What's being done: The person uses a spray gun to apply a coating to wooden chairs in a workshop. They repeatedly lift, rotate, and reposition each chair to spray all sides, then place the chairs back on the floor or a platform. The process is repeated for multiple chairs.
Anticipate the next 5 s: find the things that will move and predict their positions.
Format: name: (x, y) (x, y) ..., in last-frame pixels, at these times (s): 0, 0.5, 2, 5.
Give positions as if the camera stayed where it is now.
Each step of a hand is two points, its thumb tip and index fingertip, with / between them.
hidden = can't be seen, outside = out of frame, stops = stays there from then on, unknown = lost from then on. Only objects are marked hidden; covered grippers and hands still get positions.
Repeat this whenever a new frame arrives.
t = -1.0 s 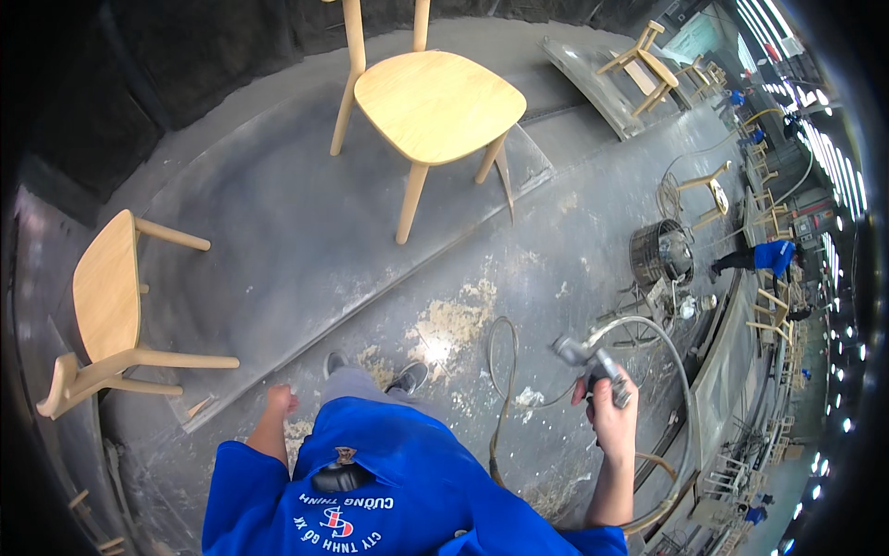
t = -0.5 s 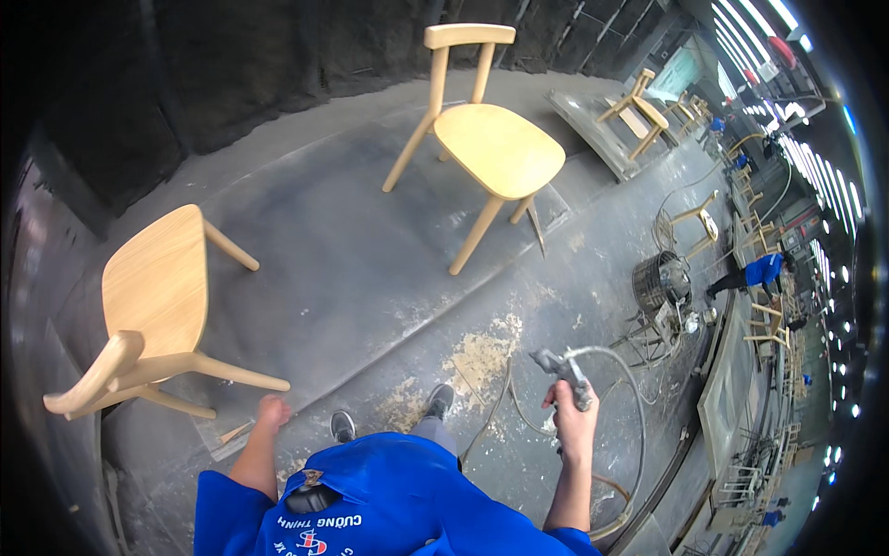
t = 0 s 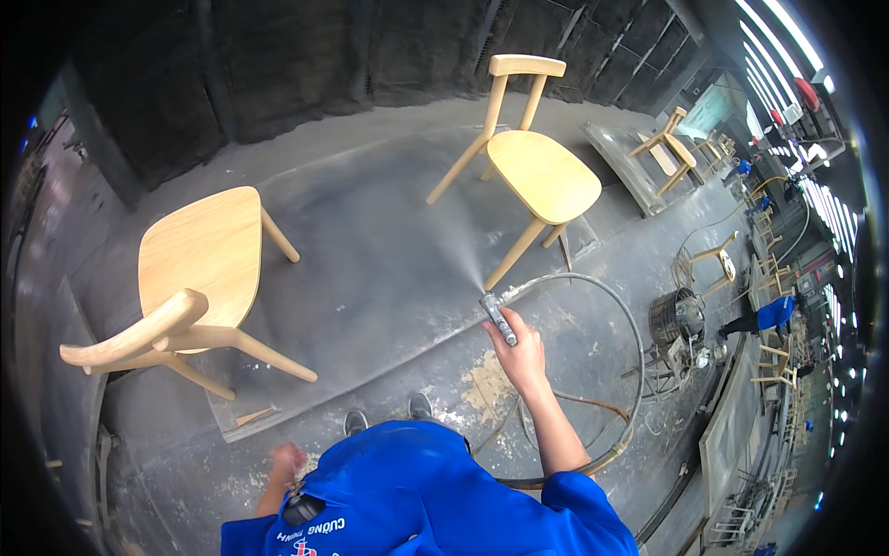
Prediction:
metal spray gun with hose: (497, 317) (554, 312) (519, 298) (494, 372)
right hand: (488, 326)/(502, 311) (536, 329)/(563, 300) (522, 338)/(529, 314) (482, 370)/(497, 364)

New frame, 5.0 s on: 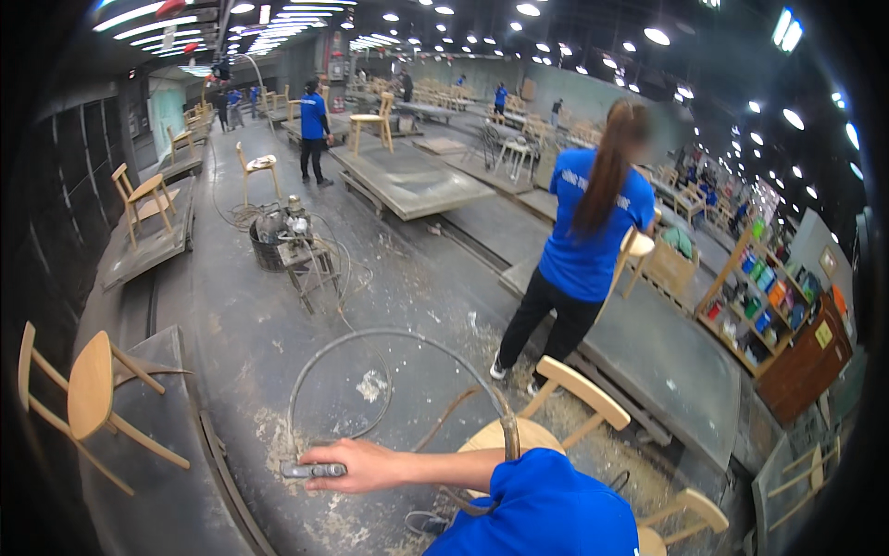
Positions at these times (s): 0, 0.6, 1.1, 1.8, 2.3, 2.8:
metal spray gun with hose: (308, 470) outside hidden hidden hidden hidden
right hand: (306, 485)/(300, 465) outside unknown

